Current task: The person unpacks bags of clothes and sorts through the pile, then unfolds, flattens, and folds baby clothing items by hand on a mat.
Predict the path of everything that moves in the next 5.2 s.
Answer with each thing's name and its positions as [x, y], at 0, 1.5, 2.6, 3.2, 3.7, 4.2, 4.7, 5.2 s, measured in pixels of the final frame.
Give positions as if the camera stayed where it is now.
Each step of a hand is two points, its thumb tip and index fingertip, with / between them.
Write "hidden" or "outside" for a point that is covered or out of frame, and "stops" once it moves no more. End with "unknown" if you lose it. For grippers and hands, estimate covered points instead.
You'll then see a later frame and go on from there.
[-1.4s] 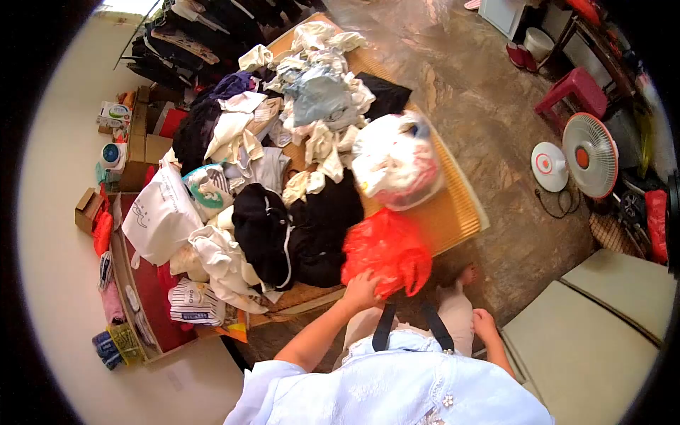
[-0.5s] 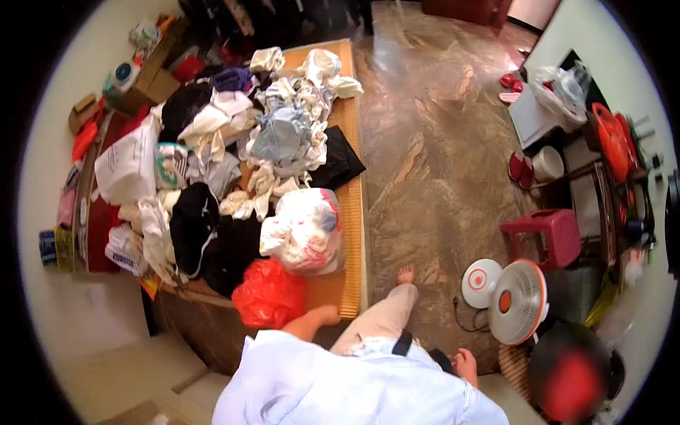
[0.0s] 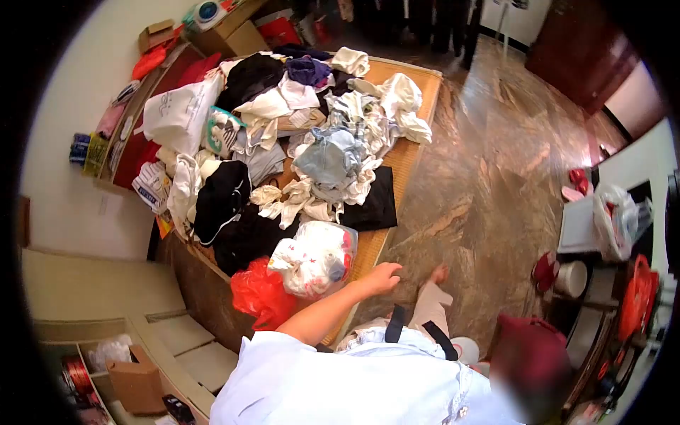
light blue denim baby romper: [329, 160] [254, 140] [325, 46] [272, 22] [270, 36] [298, 29] [269, 23] [265, 42]
left hand: [397, 280]/[399, 267] [224, 141]/[229, 138] [277, 116]/[277, 124] [235, 18]/[236, 20] [224, 26]/[218, 30] [273, 17]/[255, 20] [225, 14]/[226, 9] [221, 28]/[227, 22]
right hand: [462, 367]/[460, 365] [452, 123]/[453, 128] [318, 12]/[315, 20] outside [271, 2]/[266, 6] [270, 0]/[263, 9] [294, 1]/[286, 13] [295, 25]/[287, 29]

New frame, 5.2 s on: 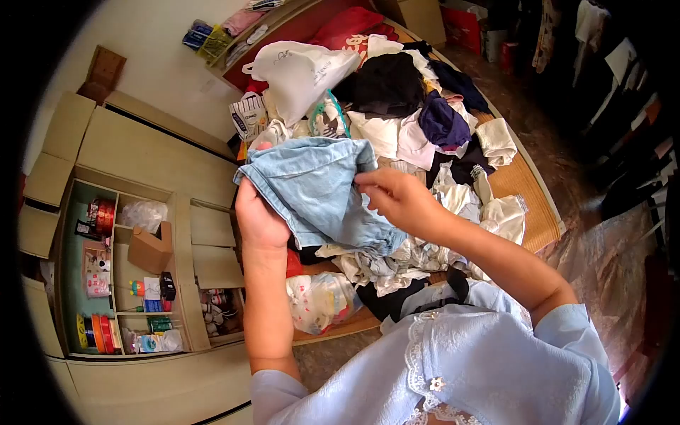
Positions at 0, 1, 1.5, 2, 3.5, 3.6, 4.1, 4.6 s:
light blue denim baby romper: [319, 191] [337, 202] [349, 218] [367, 235] [356, 239] [356, 241] [393, 244] [361, 232]
left hand: [252, 164]/[268, 142] [251, 192]/[264, 172] [290, 190]/[305, 171] [284, 231]/[316, 232] [324, 223]/[314, 199] [323, 223]/[314, 201] [380, 199]/[380, 183] [323, 196]/[317, 176]
right hand: [369, 191]/[361, 183] [395, 249]/[372, 238] [383, 233]/[370, 222] [415, 183]/[411, 179] [395, 266]/[398, 266] [397, 260]/[396, 253] [371, 238]/[382, 121] [350, 216]/[344, 174]

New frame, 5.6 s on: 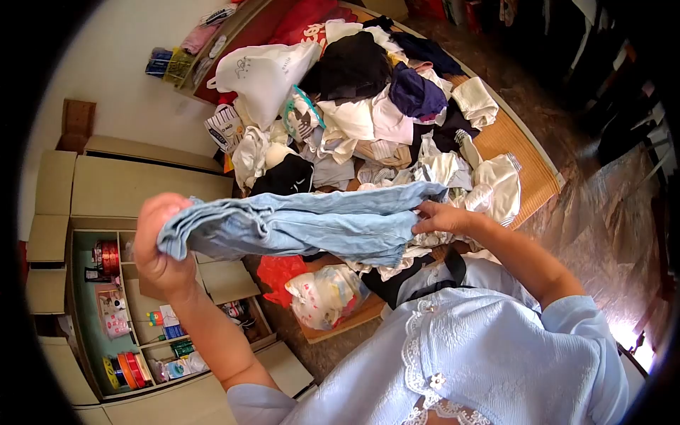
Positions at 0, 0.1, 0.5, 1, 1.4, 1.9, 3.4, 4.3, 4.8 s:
light blue denim baby romper: [308, 225] [314, 217] [320, 182] [354, 176] [383, 101] [450, 191] [459, 197] [477, 180] [483, 178]
left hand: [191, 229]/[175, 209] [196, 210]/[181, 190] [190, 179]/[181, 166] [258, 122]/[258, 113] [327, 89]/[326, 75] [415, 253]/[421, 247] [402, 261]/[411, 251] [476, 193]/[470, 180] [465, 176]/[461, 173]
right hand: [414, 230]/[406, 215] [418, 223]/[410, 213] [450, 145]/[439, 137] [477, 166]/[471, 154] [503, 120]/[501, 111] [516, 202]/[514, 195] [513, 181]/[515, 183] [517, 190]/[510, 183] [517, 173]/[518, 171]

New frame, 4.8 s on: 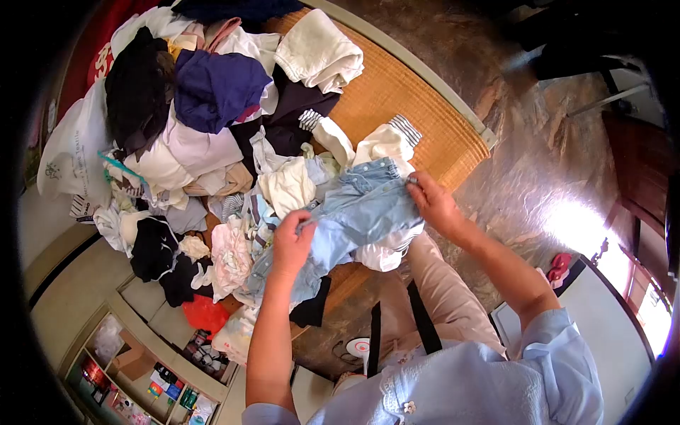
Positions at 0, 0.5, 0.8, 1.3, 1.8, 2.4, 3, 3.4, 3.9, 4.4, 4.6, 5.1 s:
light blue denim baby romper: [345, 220] [336, 221] [337, 222] [327, 225] [314, 240] [316, 241] [286, 265] [243, 276] [489, 176] [404, 206] [364, 215] [350, 205]
blue, white and grey striped baby garment: [258, 218] [258, 218] [258, 218] [258, 218] [258, 218] [258, 218] [258, 218] [258, 218] [258, 218] [258, 218] [240, 240] [214, 232]
pile of light-colored baby clothes: [271, 207] [271, 207] [271, 207] [271, 207] [271, 207] [271, 207] [271, 207] [271, 207] [271, 207] [297, 225] [281, 228] [263, 235]
left hand: [314, 224]/[308, 218] [308, 214]/[304, 206] [322, 206]/[307, 184] [304, 214]/[288, 197] [284, 297]/[268, 299] [272, 284]/[274, 282] [240, 308]/[241, 296] [190, 325]/[196, 307] [451, 254]/[449, 243] [374, 230]/[365, 223] [338, 239]/[333, 236] [318, 288]/[319, 284]
right hand: [409, 190]/[410, 181] [403, 207]/[399, 191] [402, 198]/[403, 180] [401, 186]/[410, 165] [404, 207]/[406, 200] [390, 183]/[396, 178] [376, 185]/[377, 178] [375, 150]/[372, 129] [535, 106]/[528, 92] [390, 159]/[391, 147] [328, 186]/[326, 174] [395, 137]/[386, 123]

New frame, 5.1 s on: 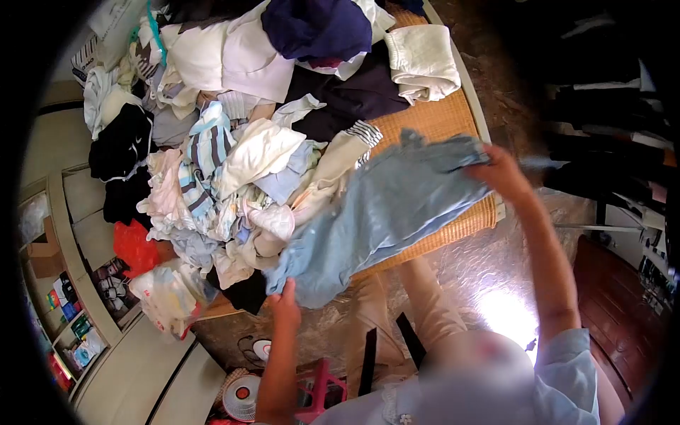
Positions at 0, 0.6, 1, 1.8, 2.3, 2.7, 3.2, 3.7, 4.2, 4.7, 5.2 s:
light blue denim baby romper: [382, 207] [411, 202] [415, 199] [407, 201] [404, 202] [407, 207] [416, 208] [409, 210] [407, 209] [418, 200] [418, 196]
left hand: [291, 278]/[290, 273] [351, 264]/[345, 256] [357, 269]/[350, 266] [336, 275]/[344, 279] [340, 269]/[324, 266] [346, 270]/[331, 268] [354, 232]/[348, 223] [347, 234]/[340, 231] [350, 233]/[344, 228] [359, 234]/[355, 215] [356, 232]/[345, 211]
right hand: [466, 170]/[461, 154] [439, 200]/[435, 184] [390, 242]/[381, 224] [372, 249]/[374, 245] [368, 279]/[363, 260] [362, 277]/[361, 247] [367, 272]/[360, 253] [366, 283]/[360, 258] [366, 286]/[359, 259] [385, 245]/[384, 243] [389, 231]/[386, 231]

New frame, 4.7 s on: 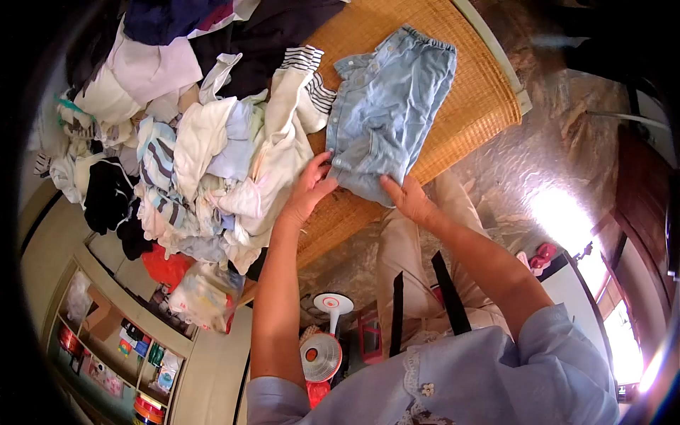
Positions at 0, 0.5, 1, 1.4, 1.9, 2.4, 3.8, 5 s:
light blue denim baby romper: [388, 115] [387, 111] [387, 108] [388, 126] [411, 91] [402, 87] [427, 59] [427, 59]
blue, white and grey striped baby garment: [158, 172] [158, 172] [158, 172] [158, 172] [158, 172] [158, 172] [202, 229] hidden
left hand: [335, 181]/[330, 156] [340, 175]/[317, 156] [372, 183]/[372, 186] [371, 191]/[366, 184] [416, 96]/[401, 91] [429, 122]/[391, 82] [297, 332]/[289, 326] unknown
right hand: [378, 181]/[381, 176] [379, 161]/[380, 160] [379, 153]/[367, 133] [393, 160]/[380, 151] [466, 79]/[428, 80] [402, 73]/[404, 40] [271, 198]/[262, 200] unknown

